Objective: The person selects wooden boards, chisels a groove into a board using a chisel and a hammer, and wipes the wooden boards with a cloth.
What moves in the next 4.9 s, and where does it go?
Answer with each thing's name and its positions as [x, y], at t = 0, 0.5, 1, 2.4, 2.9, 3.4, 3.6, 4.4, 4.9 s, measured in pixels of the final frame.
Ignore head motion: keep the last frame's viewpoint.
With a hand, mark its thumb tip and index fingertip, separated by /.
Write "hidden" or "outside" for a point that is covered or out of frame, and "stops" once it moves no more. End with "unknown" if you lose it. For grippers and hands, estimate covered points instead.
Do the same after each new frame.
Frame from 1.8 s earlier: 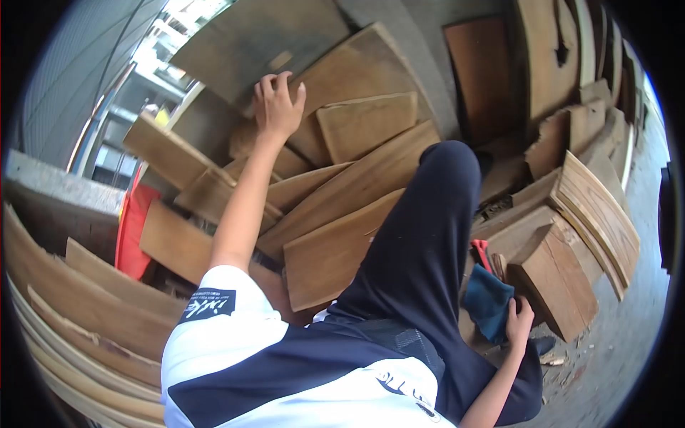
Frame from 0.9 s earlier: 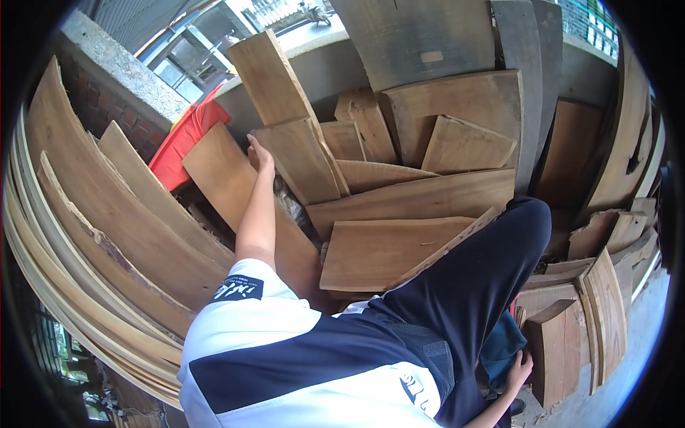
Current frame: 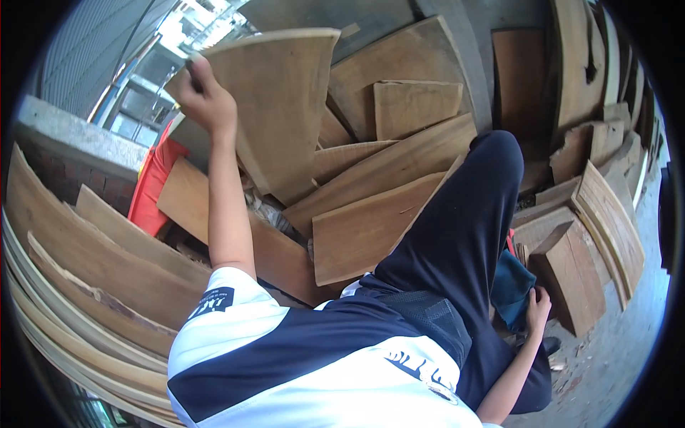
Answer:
rough-sawn light brown wooden board: [273, 107] outside [650, 286] [580, 280] stops
claw hammer with red and black handle: [511, 246] [511, 246] [511, 246] [511, 246] [518, 259] [559, 290] [573, 297] [607, 308] [620, 302]
right hand: [535, 287]/[536, 285] [535, 292]/[539, 289] [582, 311]/[588, 298] [541, 318]/[536, 330] [542, 320]/[538, 332] [563, 321]/[575, 320] [575, 320]/[590, 317] [635, 322]/[642, 329] [631, 346]/[633, 291]

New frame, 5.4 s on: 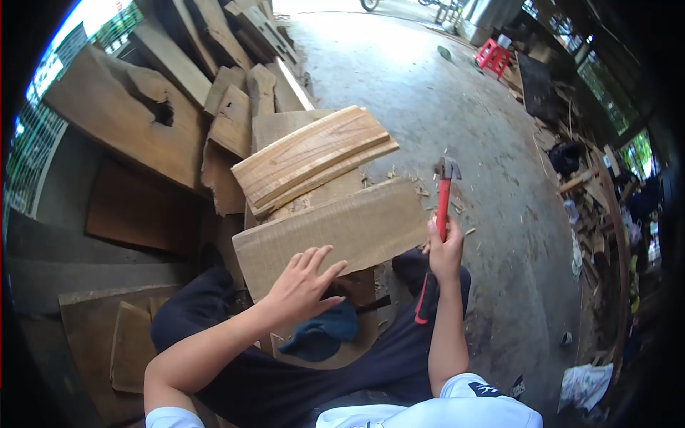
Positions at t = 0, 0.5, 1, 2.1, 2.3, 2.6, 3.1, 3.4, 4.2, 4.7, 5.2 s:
claw hammer with red and black handle: [440, 233] [447, 258] [432, 268] [412, 261] [406, 261] [402, 247] [402, 247] [401, 251] [403, 268] stops
left hand: [345, 300]/[345, 262] [313, 294]/[333, 257] [303, 286]/[313, 245] [313, 281]/[317, 243] stops
right hand: [431, 222]/[432, 216] [429, 236]/[429, 244] [410, 251]/[412, 255] [412, 243]/[411, 244] [404, 241]/[402, 244] [407, 213]/[399, 226] [401, 215]/[392, 230] [402, 218]/[392, 232] [392, 241]/[394, 252] [394, 244]/[391, 260] [394, 245]/[387, 263]

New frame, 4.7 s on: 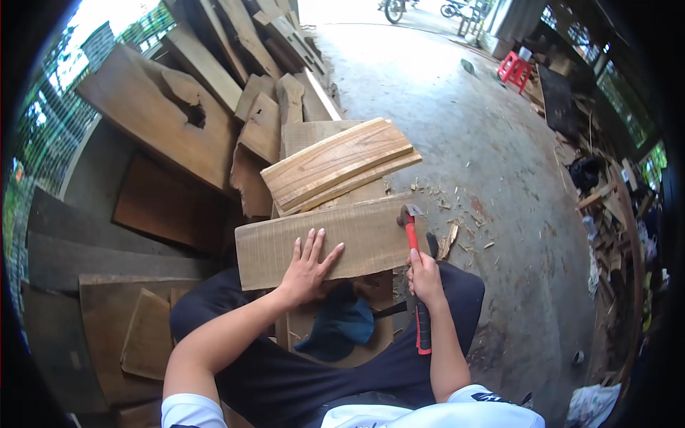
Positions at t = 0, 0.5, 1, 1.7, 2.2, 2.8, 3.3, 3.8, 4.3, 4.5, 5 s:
claw hammer with red and black handle: [417, 275] [415, 277] [416, 274] [416, 267] [415, 280] [428, 281] [437, 298] [429, 300] [401, 267] [399, 257] [409, 266]
left hand: [324, 288]/[341, 244] [162, 297]/[74, 147] [99, 302]/[52, 236] [344, 230]/[338, 190] [351, 261]/[348, 227] stops
right hand: [413, 249]/[409, 265] [413, 250]/[405, 268] [414, 250]/[406, 266] [414, 246]/[404, 258] [402, 259]/[404, 271] [417, 259]/[419, 271] [427, 277]/[429, 291] [419, 283]/[421, 295] [388, 241]/[394, 254] [385, 230]/[390, 244] [391, 245]/[399, 258]

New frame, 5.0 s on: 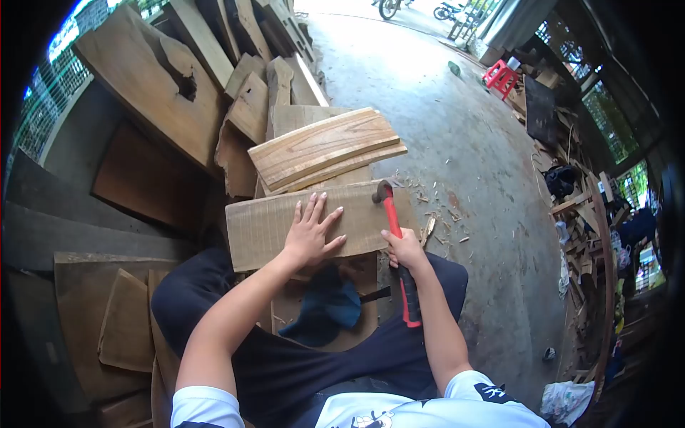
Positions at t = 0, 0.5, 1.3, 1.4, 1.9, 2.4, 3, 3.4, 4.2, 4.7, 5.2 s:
claw hammer with red and black handle: [400, 249] [406, 261] [414, 253] [417, 249] [411, 262] [411, 271] [396, 283] [391, 286] [370, 258] [354, 261] [346, 254]
right hand: [384, 228]/[391, 241] [390, 252]/[396, 262] [400, 266]/[410, 282] [401, 267]/[410, 281] [400, 280]/[407, 293] [399, 288]/[409, 299] [386, 299]/[395, 309] [380, 299]/[387, 306] [360, 263]/[369, 272] [345, 261]/[347, 277] [373, 202]/[377, 187]

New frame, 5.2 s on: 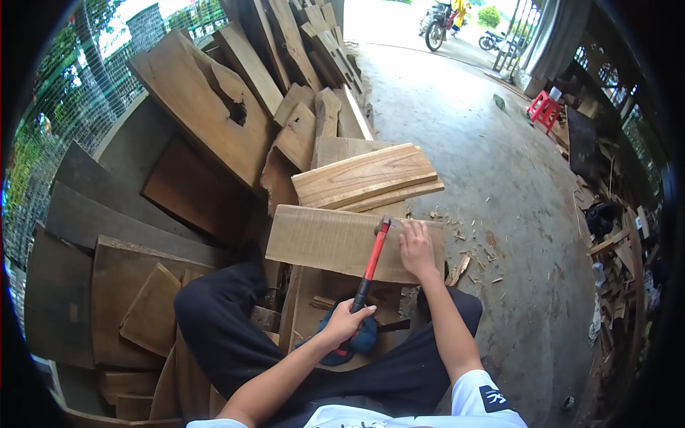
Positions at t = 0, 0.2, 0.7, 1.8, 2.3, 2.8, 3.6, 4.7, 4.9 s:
claw hammer with red and black handle: [365, 282] [357, 273] [349, 275] [329, 294] [331, 296] [328, 283] [327, 291] [302, 261] [305, 261]
left hand: [374, 304]/[366, 313] [369, 293]/[360, 303] [362, 292]/[348, 307] [341, 320]/[332, 331] [339, 316]/[335, 325] [324, 289]/[331, 316] [324, 299]/[326, 325] [299, 271]/[309, 293] [302, 273]/[311, 294]

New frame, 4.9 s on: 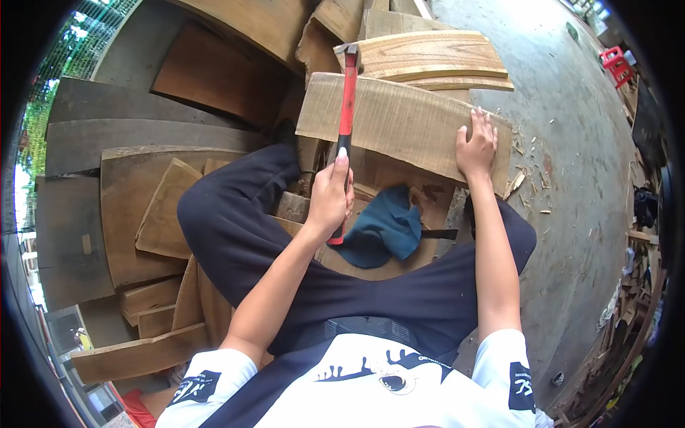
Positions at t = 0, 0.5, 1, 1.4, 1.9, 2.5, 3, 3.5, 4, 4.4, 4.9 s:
claw hammer with red and black handle: [345, 139] [352, 149] [346, 142] [352, 140] [355, 155] [350, 201] [343, 174] [345, 196] [333, 212] [337, 153] [349, 194]
left hand: [340, 155]/[350, 184] [349, 162]/[355, 191] [344, 162]/[354, 187] [347, 157]/[359, 186] [353, 181]/[358, 207] [349, 227]/[354, 251] [341, 202]/[351, 226] [344, 217]/[347, 241] [333, 231]/[344, 258] [337, 162]/[345, 193] [346, 213]/[354, 243]

